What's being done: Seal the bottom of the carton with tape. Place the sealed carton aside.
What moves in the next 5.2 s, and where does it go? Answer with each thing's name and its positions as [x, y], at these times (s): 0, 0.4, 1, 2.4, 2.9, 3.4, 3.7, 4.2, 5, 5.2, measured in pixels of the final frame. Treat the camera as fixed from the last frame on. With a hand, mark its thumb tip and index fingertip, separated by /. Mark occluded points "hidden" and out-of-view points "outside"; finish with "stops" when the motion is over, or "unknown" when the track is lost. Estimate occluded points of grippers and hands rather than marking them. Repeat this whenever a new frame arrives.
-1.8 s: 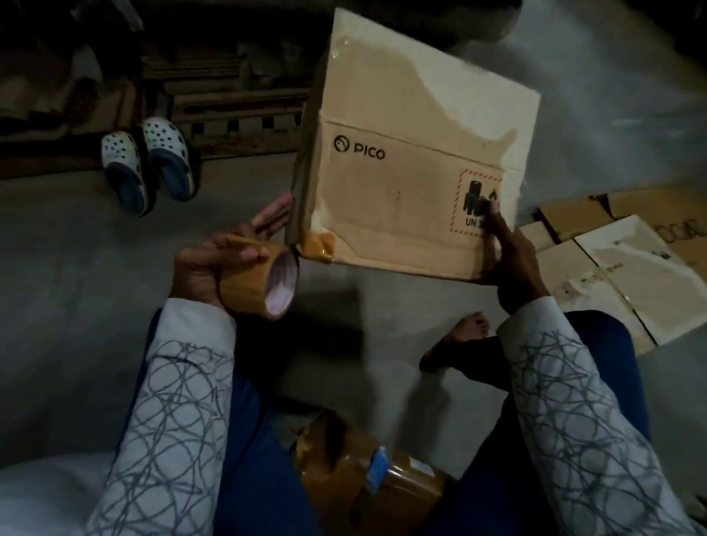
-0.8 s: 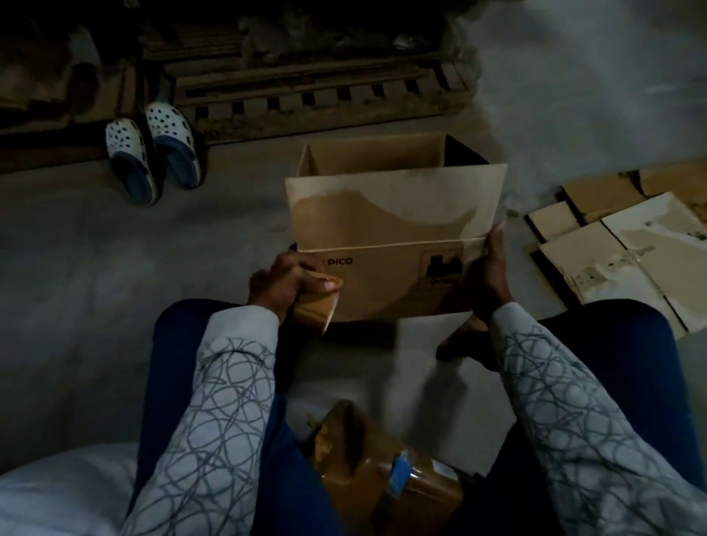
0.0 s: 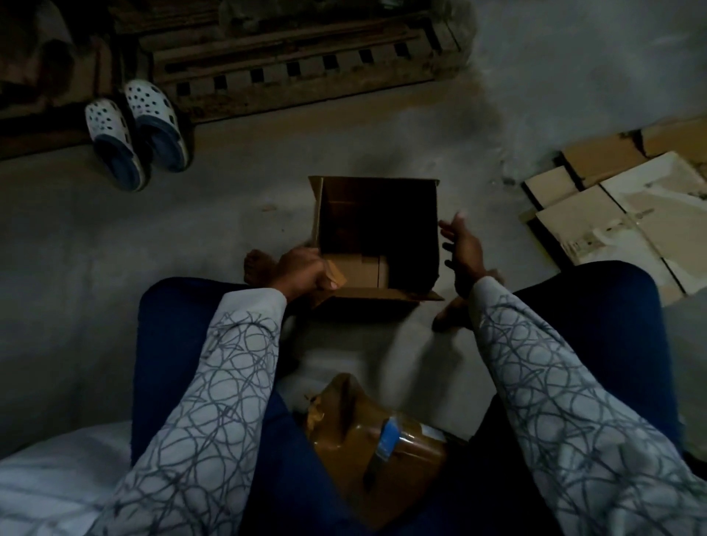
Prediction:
PICO cardboard carton: [373, 240] [373, 247] [371, 263] [371, 258] [370, 253] [372, 256] [372, 256] [371, 254] [325, 188] [311, 165]
brown tape roll: [329, 280] [329, 304] [345, 318] [359, 308] hidden hidden hidden hidden [315, 232] [300, 206]
left hand: [325, 265]/[335, 265] [343, 304]/[346, 299] [359, 300]/[353, 296] [360, 297]/[361, 279] [362, 300]/[379, 284] [364, 303]/[364, 300] [364, 301]/[364, 281] [360, 318]/[359, 319] [316, 228]/[316, 228] [301, 206]/[299, 202]

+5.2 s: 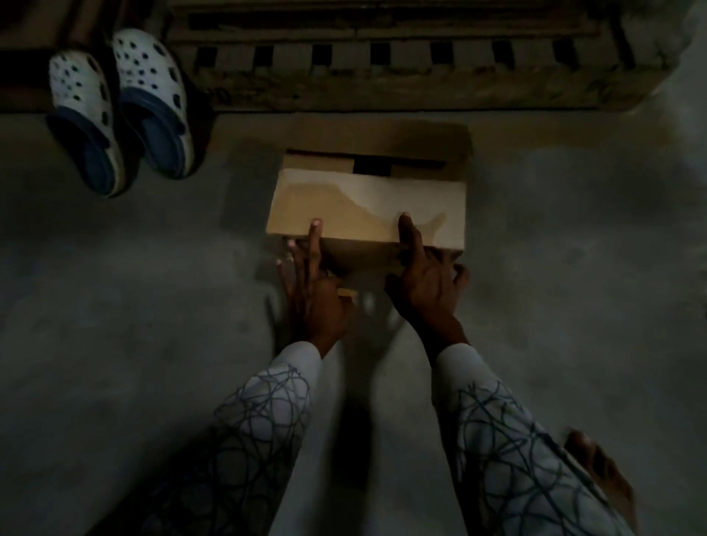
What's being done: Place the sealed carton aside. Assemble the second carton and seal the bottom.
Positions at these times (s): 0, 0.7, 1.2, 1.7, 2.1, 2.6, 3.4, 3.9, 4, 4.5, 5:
PICO cardboard carton: [370, 199] [307, 132] stops
brown tape roll: [344, 295] [287, 197] [466, 420] hidden hidden hidden hidden outside outside outside hidden
left hand: [346, 297]/[344, 288] [293, 190]/[277, 175] [471, 366]/[451, 361] unknown
right hand: [388, 272]/[413, 212] [317, 193]/[326, 124] [501, 414]/[568, 299] unknown

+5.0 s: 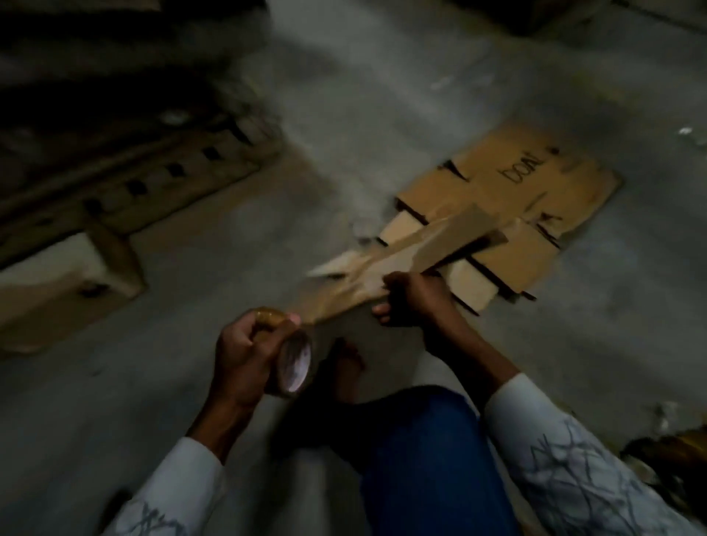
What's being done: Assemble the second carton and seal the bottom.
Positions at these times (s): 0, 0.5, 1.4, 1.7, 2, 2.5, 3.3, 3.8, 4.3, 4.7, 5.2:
brown tape roll: [287, 356] outside outside outside outside hidden hidden hidden hidden hidden hidden
PICO cardboard carton with torn patches: [403, 260] [221, 377] [195, 408] [190, 401] [199, 402] [256, 384] [263, 379] [262, 383] [268, 376] [252, 378] [248, 379]
left hand: [295, 325]/[292, 332] outside outside/[86, 486] [34, 520]/[66, 525] [115, 518]/[124, 520] [120, 523]/outside outside outside outside outside outside
right hand: [386, 280]/[383, 288] [82, 475]/[104, 445] outside/[192, 516] outside/[154, 503] outside/[118, 477] [230, 463]/[231, 492] [228, 503]/[261, 480] [279, 511]/[281, 432] [275, 516]/[247, 444] [268, 459]/[244, 406] [274, 500]/[258, 455]

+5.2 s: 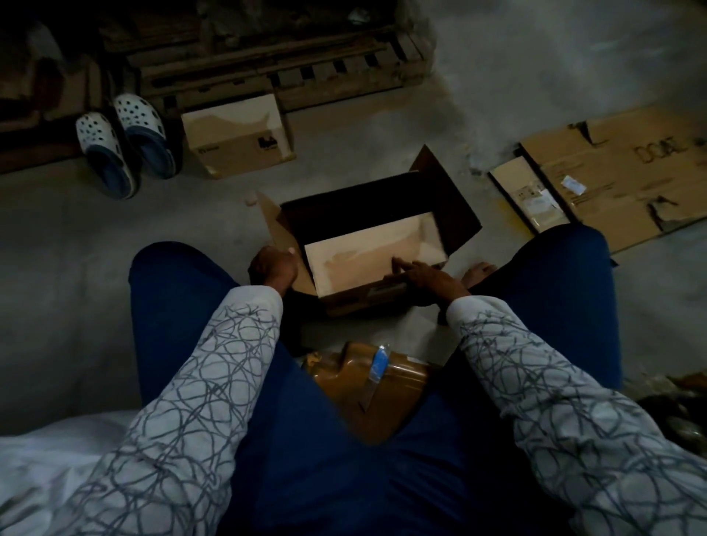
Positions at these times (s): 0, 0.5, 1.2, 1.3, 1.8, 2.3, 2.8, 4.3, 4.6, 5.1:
brown tape roll: hidden hidden hidden hidden hidden [282, 270] [309, 258] [276, 259] [280, 225] [222, 122]
PICO cardboard carton with torn patches: [368, 238] [375, 238] [377, 233] [376, 233] [378, 229] [384, 232] [376, 215] [363, 226] [366, 213] [369, 217]
left hand: [290, 249]/[280, 260] [306, 242]/[300, 260] [319, 264]/[315, 270] [312, 266]/[311, 275] [309, 243]/[309, 271] [346, 282]/[301, 245] [355, 278]/[340, 261] [329, 257]/[301, 230] [297, 239]/[273, 212] [272, 130]/[235, 128]
right hand: [403, 285]/[394, 261] [405, 291]/[391, 269] [352, 209]/[361, 190] [349, 225]/[363, 199] [375, 238]/[398, 206] [368, 240]/[382, 203] [356, 188]/[363, 164] [368, 243]/[388, 225] [369, 257]/[418, 227] [368, 266]/[419, 234]

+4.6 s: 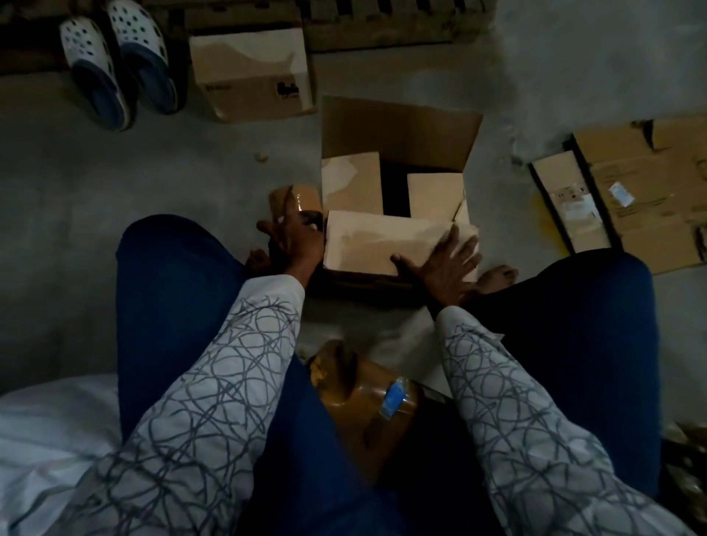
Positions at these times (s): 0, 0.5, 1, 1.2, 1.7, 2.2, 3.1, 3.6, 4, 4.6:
brown tape roll: [295, 206] [238, 65] [362, 166] [373, 165] [396, 262] [414, 285] [408, 276] [399, 300] [399, 282] [392, 277]
PICO cardboard carton with torn patches: [398, 204] [398, 206] [402, 216] [403, 216] [405, 228] stops
left hand: [314, 225]/[289, 188] [301, 86]/[255, 75] [373, 192]/[355, 163] [387, 179]/[378, 171] [392, 230]/[386, 241] [414, 258]/[411, 248] [415, 263]/[417, 272] [404, 280]/[412, 264] [390, 254]/[399, 219] [368, 243]/[358, 196]
right hand: [392, 256]/[453, 229] [388, 265]/[451, 235] [389, 262]/[448, 232] [389, 265]/[444, 233] [409, 212]/[412, 212] [426, 259]/[419, 255] [423, 266]/[423, 260] [406, 278]/[410, 273] [386, 276]/[409, 250] [378, 280]/[406, 235]

